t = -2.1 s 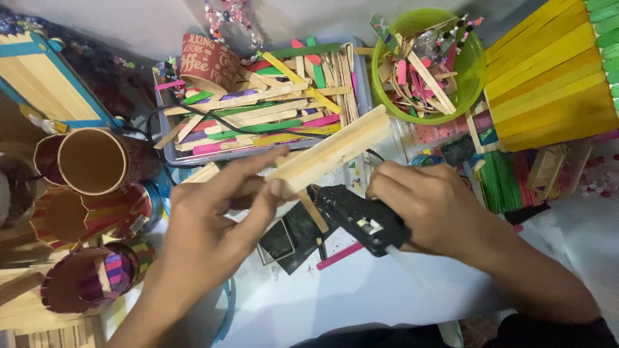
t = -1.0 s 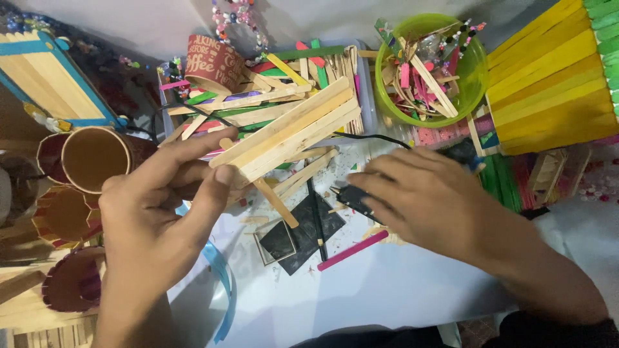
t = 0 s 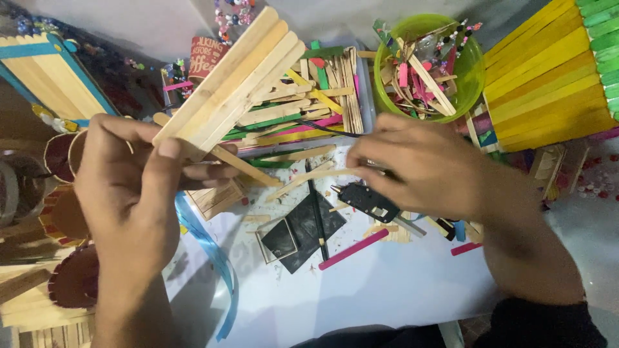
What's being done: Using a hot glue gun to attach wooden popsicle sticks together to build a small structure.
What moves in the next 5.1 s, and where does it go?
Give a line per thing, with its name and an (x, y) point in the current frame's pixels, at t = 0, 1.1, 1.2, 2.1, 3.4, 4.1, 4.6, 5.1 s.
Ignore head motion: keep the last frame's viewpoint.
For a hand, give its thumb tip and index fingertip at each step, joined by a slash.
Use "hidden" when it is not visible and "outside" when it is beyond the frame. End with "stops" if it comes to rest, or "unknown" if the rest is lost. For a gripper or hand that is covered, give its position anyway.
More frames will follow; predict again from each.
popsicle stick panel with cross brace: (230, 85) (324, 151) (323, 150) (325, 147) (320, 142) (319, 144) (323, 136) (315, 139)
plain wooden popsicle stick: (346, 172) (341, 180) (339, 180) (339, 172) (329, 170) (328, 167) (328, 156) (323, 160)
left hand: (171, 141)/(157, 144) (272, 170)/(265, 169) (271, 172)/(265, 167) (273, 176)/(269, 147) (280, 191)/(252, 142) (281, 189)/(253, 144) (265, 173)/(251, 130) (285, 178)/(275, 193)
right hand: (366, 174)/(355, 166) (337, 186)/(338, 167) (337, 185)/(335, 163) (339, 174)/(338, 159) (372, 166)/(394, 145) (384, 160)/(403, 106) (383, 144)/(402, 104) (375, 143)/(396, 103)

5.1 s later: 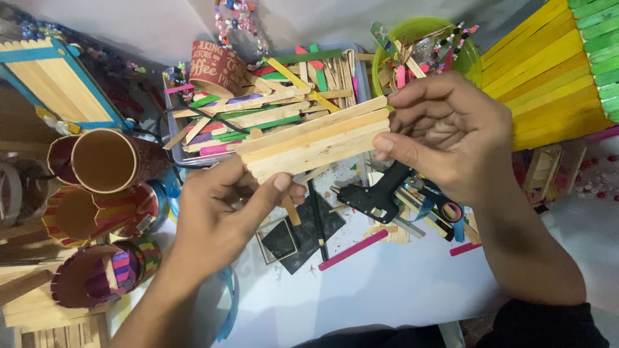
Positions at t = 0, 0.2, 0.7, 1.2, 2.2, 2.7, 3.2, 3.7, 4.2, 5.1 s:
popsicle stick panel with cross brace: (314, 140) (314, 145) (315, 137) (315, 133) (304, 143) (307, 144) (309, 154) (310, 159) (317, 153) (314, 158)
plain wooden popsicle stick: (321, 160) (321, 165) (321, 157) (320, 151) (310, 161) (313, 163) (314, 169) (315, 173) (321, 170) (319, 175)
left hand: (284, 179)/(275, 194) (286, 189)/(294, 178) (275, 176)/(261, 187) (271, 172)/(271, 164) (272, 174)/(247, 201) (274, 176)/(272, 187) (274, 174)/(266, 149) (276, 177)/(251, 121) (278, 182)/(281, 191) (280, 191)/(287, 179)
right hand: (374, 145)/(394, 105) (375, 147)/(396, 106) (375, 145)/(402, 106) (375, 147)/(399, 104) (369, 147)/(380, 113) (374, 148)/(383, 116) (371, 151)/(371, 143) (366, 149)/(368, 156) (373, 143)/(378, 153) (371, 145)/(371, 151)

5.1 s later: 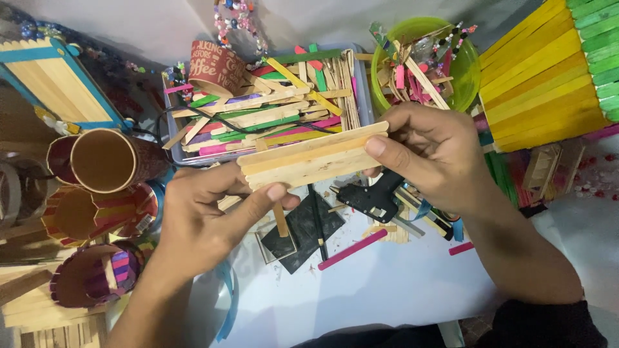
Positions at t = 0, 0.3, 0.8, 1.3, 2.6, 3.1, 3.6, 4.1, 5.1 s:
popsicle stick panel with cross brace: (313, 158) (297, 139) (217, 114) (162, 96) (306, 196) (317, 202) (325, 203) (226, 126) (245, 142)
plain wooden popsicle stick: (318, 174) (302, 159) (229, 140) (184, 128) hidden hidden hidden (240, 147) (251, 162)
small wooden stick box: hidden hidden (218, 195) (214, 188) (322, 220) (325, 160) (320, 171) (316, 179) (216, 237)
left hand: (280, 190)/(286, 178) (254, 175)/(262, 184) (174, 161)/(180, 175) (127, 156)/(106, 148) (262, 211)/(252, 212) (293, 210)/(294, 207) (295, 213)/(294, 218) (215, 173)/(168, 133) (210, 163)/(181, 108)
right hand: (370, 144)/(370, 150) (364, 172)/(366, 158) (328, 193)/(319, 170) (240, 203)/(220, 196) (350, 223)/(354, 85) (362, 232)/(348, 136) (361, 237)/(345, 164) (349, 204)/(336, 119) (304, 177)/(282, 164)

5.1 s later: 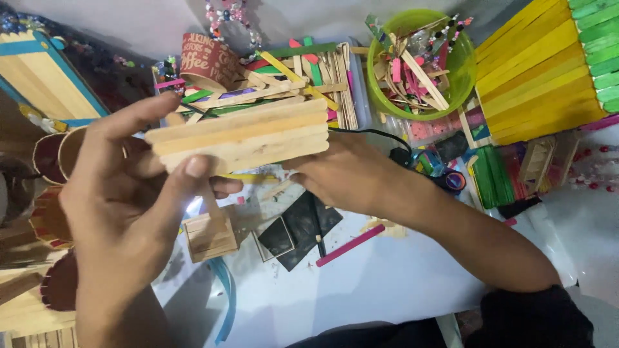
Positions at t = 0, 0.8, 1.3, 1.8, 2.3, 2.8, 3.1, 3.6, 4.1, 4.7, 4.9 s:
popsicle stick panel with cross brace: (240, 136) (269, 127) (282, 81) (292, 74) (337, 107) (361, 116) (368, 117) (365, 116) (366, 116) (356, 112) (351, 110)
black hot glue gun: (399, 158) (369, 198) (425, 189) (412, 183) (397, 183) (395, 187) (394, 184) stops
plain wooden popsicle stick: (247, 158) (280, 149) (289, 104) (302, 99) (341, 128) (363, 137) (370, 138) (367, 136) (367, 136) (357, 131) (351, 129)
left hand: (205, 158)/(172, 102) (251, 172)/(218, 99) (246, 112)/(232, 105) (254, 133)/(250, 120) (303, 162)/(296, 145) (316, 173)/(301, 174) (326, 182)/(322, 176) (328, 186)/(318, 178) (327, 186)/(321, 175) (324, 183)/(321, 174) (321, 184)/(318, 175)
right hand: (301, 173)/(277, 160) (407, 183)/(360, 175) (410, 204)/(390, 167) (391, 199)/(379, 165) (392, 208)/(372, 167) (389, 195)/(382, 173) (395, 182)/(390, 173) (385, 190)/(390, 174) (382, 202)/(392, 174) stops

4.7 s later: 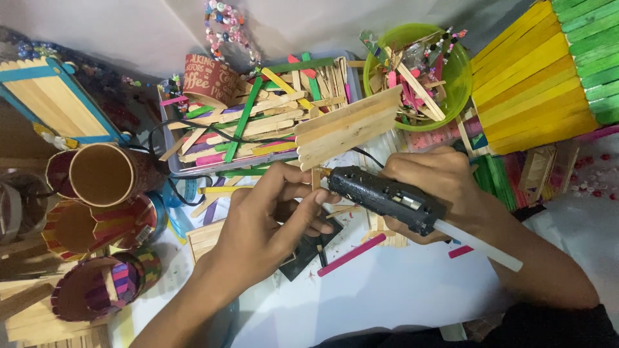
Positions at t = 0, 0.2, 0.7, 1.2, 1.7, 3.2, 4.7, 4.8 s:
popsicle stick panel with cross brace: (348, 129) (344, 127) (340, 124) (295, 94) (213, 66) (339, 126) (333, 144) (336, 144)
black hot glue gun: (387, 198) (385, 198) (380, 201) (397, 201) (355, 210) (341, 207) stops
plain wooden popsicle stick: (350, 147) (345, 144) (340, 141) (300, 115) (237, 93) (337, 147) (335, 165) (337, 165)
plain wooden popsicle stick: (296, 186) (296, 186) (296, 186) (296, 186) (296, 186) (339, 166) (328, 179) (328, 179)
left hand: (318, 198)/(315, 189) (316, 199)/(313, 190) (315, 198)/(306, 188) (273, 175)/(268, 169) (226, 168)/(212, 163) (297, 201)/(297, 178) (288, 201)/(292, 170) (289, 202)/(293, 165)
right hand: (376, 208)/(388, 189) (375, 211)/(389, 189) (372, 217)/(383, 189) (384, 208)/(380, 176) (398, 199)/(352, 190) (338, 171)/(340, 158) (317, 176)/(340, 159) (321, 173)/(341, 161)

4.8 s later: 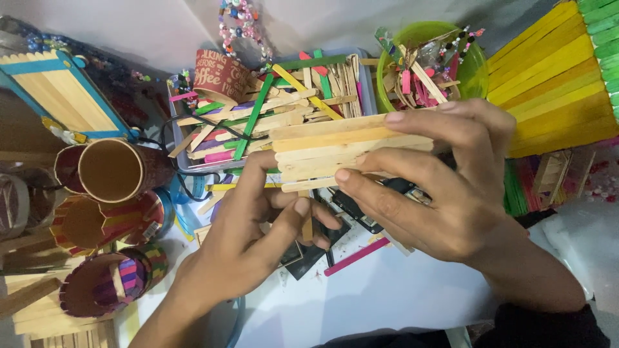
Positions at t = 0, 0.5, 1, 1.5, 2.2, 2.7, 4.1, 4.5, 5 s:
popsicle stick panel with cross brace: (352, 145) (347, 148) (346, 151) (347, 151) (327, 139) (328, 144) (331, 139) (327, 139) (329, 134)
plain wooden popsicle stick: (352, 166) (347, 168) (348, 168) (349, 168) (332, 158) (333, 159) (336, 155) (331, 155) (334, 151)
plain wooden popsicle stick: (343, 181) (349, 178) (352, 177) (353, 178) (335, 174) (337, 170) (338, 166) (334, 166) (336, 161)
left hand: (302, 203)/(306, 165) (299, 201)/(304, 160) (295, 189)/(303, 158) (294, 191)/(307, 159) (270, 187)/(278, 163) (289, 186)/(285, 177) (268, 174)/(269, 186) (288, 186)/(283, 200) (261, 177)/(251, 145)
right hand: (335, 175)/(358, 163) (337, 177)/(345, 163) (339, 177)/(340, 164) (342, 176)/(343, 165) (399, 156)/(405, 82) (383, 159)/(394, 125) (391, 156)/(411, 120) (382, 157)/(404, 121) (385, 154)/(407, 130)

